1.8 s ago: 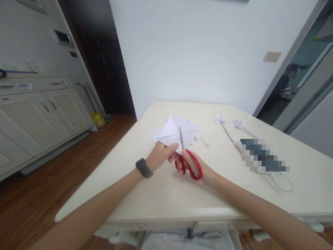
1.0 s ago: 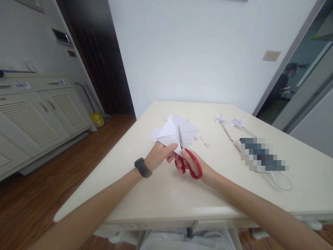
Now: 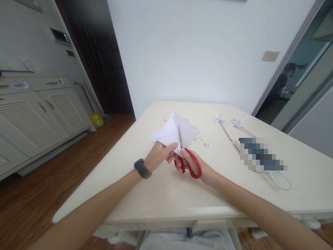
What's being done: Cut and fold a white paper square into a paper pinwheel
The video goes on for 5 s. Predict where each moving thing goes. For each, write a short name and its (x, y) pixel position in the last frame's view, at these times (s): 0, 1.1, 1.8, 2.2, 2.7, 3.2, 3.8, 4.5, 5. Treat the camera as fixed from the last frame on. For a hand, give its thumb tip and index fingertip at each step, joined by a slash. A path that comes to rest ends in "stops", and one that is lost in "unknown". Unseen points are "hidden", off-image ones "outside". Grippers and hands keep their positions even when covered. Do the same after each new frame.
creased white paper square: (177, 133) (177, 134) (177, 134) (149, 119) (170, 133) (175, 136) (175, 136) (175, 136) (180, 141)
red-handled scissors: (185, 157) (185, 159) (185, 159) (182, 162) (184, 157) (187, 157) (187, 158) (187, 159) (198, 162)
left hand: (178, 144)/(172, 157) (176, 143)/(172, 155) (176, 142)/(171, 154) (155, 125)/(148, 130) (171, 137)/(164, 145) (175, 141)/(168, 152) (175, 141)/(168, 153) (176, 142)/(168, 154) (179, 147)/(171, 159)
right hand: (182, 148)/(182, 167) (182, 151)/(174, 166) (181, 152)/(173, 164) (177, 164)/(180, 166) (186, 158)/(184, 154) (188, 157)/(188, 154) (188, 156)/(187, 154) (188, 155)/(188, 151) (198, 133)/(192, 140)

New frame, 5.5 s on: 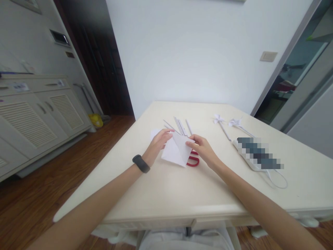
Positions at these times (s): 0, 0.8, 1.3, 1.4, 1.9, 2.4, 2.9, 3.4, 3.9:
creased white paper square: (177, 149) (181, 164) (181, 166) (181, 166) (181, 168) (180, 169) (180, 169) (180, 167) (178, 167)
left hand: (173, 135)/(176, 133) (181, 151)/(179, 150) (182, 151)/(180, 151) stops
right hand: (189, 143)/(190, 145) (184, 148)/(185, 149) (185, 149)/(183, 150) (185, 148)/(183, 149) (185, 147)/(185, 150) (184, 150)/(186, 153) (183, 150)/(185, 154) (183, 152)/(185, 153) (185, 149)/(186, 154)

